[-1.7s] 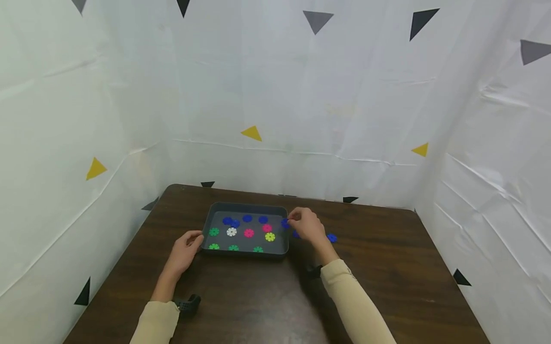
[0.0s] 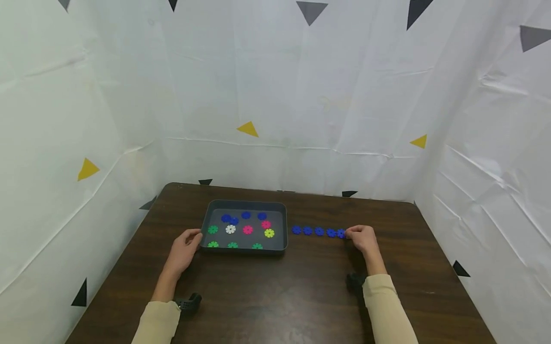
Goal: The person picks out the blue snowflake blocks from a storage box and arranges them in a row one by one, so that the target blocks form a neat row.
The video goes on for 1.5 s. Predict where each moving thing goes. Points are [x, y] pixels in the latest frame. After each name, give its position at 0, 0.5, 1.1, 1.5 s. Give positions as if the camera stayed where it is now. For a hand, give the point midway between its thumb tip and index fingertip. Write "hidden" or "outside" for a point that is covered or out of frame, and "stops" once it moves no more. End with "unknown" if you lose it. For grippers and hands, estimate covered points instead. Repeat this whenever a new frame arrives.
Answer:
right hand: [346, 231] [345, 226] [298, 206] [271, 207]

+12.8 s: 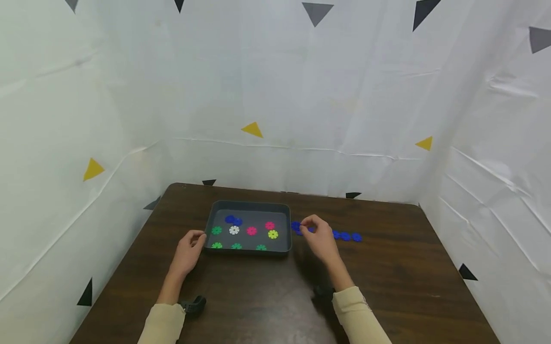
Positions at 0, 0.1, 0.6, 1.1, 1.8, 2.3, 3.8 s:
blue snowflake block: [296, 226] [302, 226] [337, 225] [359, 230] [368, 238] stops
right hand: [302, 223] [307, 223] [341, 223] [362, 229] [371, 238] [370, 240] [320, 214]

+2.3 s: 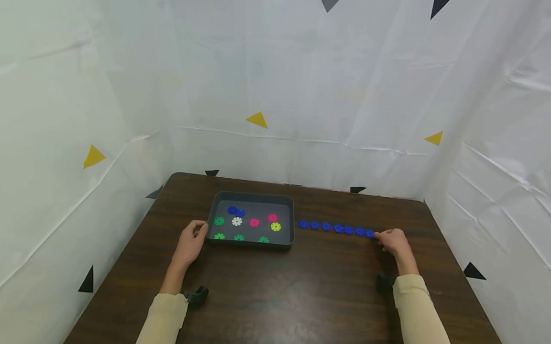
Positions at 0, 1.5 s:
right hand: [373, 236] [324, 208]

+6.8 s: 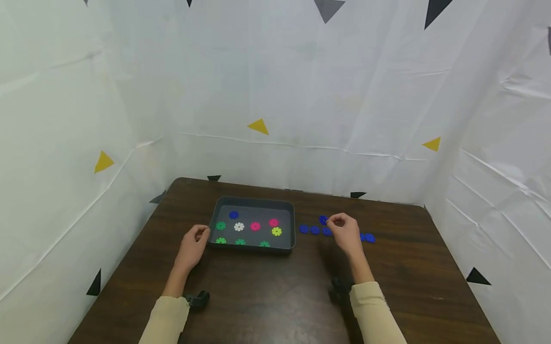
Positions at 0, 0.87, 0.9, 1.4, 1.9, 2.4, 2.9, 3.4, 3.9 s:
blue snowflake block: [324, 220] [366, 231] [369, 231] [385, 238] [382, 238] stops
right hand: [328, 218] [369, 230] [371, 230] [386, 237] [382, 241] [383, 240] [382, 239] [358, 226] [323, 209]

